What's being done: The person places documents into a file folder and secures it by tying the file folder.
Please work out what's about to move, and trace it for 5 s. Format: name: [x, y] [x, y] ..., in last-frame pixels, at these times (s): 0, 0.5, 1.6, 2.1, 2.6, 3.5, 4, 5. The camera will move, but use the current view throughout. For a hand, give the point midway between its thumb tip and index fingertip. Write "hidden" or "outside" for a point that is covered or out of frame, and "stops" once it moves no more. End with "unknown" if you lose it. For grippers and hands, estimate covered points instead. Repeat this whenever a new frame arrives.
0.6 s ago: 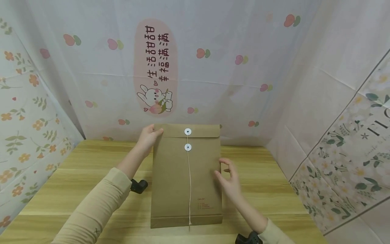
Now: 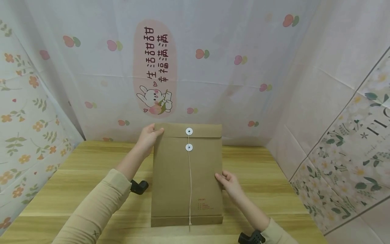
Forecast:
brown kraft string-tie file folder: [187, 174] [190, 164] [203, 165] [212, 173] [213, 179] [218, 188] [222, 189] [222, 190]
left hand: [166, 128] [158, 122] [158, 148] [169, 167] [171, 186] [178, 196] [180, 198] [186, 188]
right hand: [216, 174] [222, 183] [238, 180] [250, 178] [249, 179] [257, 186] [260, 187] [235, 183]

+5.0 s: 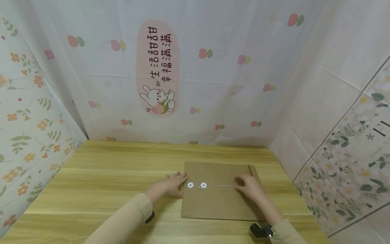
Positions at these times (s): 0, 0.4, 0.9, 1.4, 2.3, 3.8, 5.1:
right hand: [237, 184] [237, 190] [240, 193] [241, 197] [238, 186] [216, 165] [192, 163]

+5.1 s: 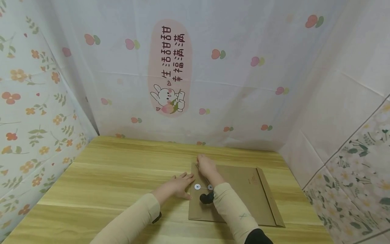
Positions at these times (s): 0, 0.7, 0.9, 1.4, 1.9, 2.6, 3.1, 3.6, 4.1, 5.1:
right hand: [199, 164] [208, 166] [212, 169] [218, 176] stops

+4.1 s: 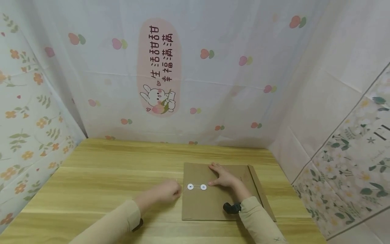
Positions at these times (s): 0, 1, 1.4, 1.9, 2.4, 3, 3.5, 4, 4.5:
left hand: [178, 197] [198, 218] [205, 228] [199, 214] [190, 189] stops
right hand: [210, 175] [211, 175] [211, 175] [211, 179] [203, 208] [206, 213] [211, 208] [224, 203] [222, 186]

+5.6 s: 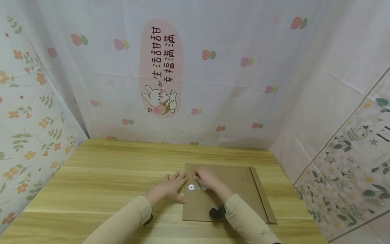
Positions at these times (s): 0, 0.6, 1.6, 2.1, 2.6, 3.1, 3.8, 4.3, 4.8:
left hand: [190, 191] [190, 191] [200, 181] [196, 181] [194, 183] [193, 182] [185, 191] stops
right hand: [196, 179] [201, 171] stops

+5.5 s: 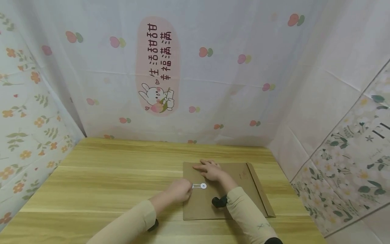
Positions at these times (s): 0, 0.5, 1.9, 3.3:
left hand: [191, 194] [191, 190] [186, 188] [172, 175]
right hand: [199, 170] [199, 171] [199, 170] [221, 162]

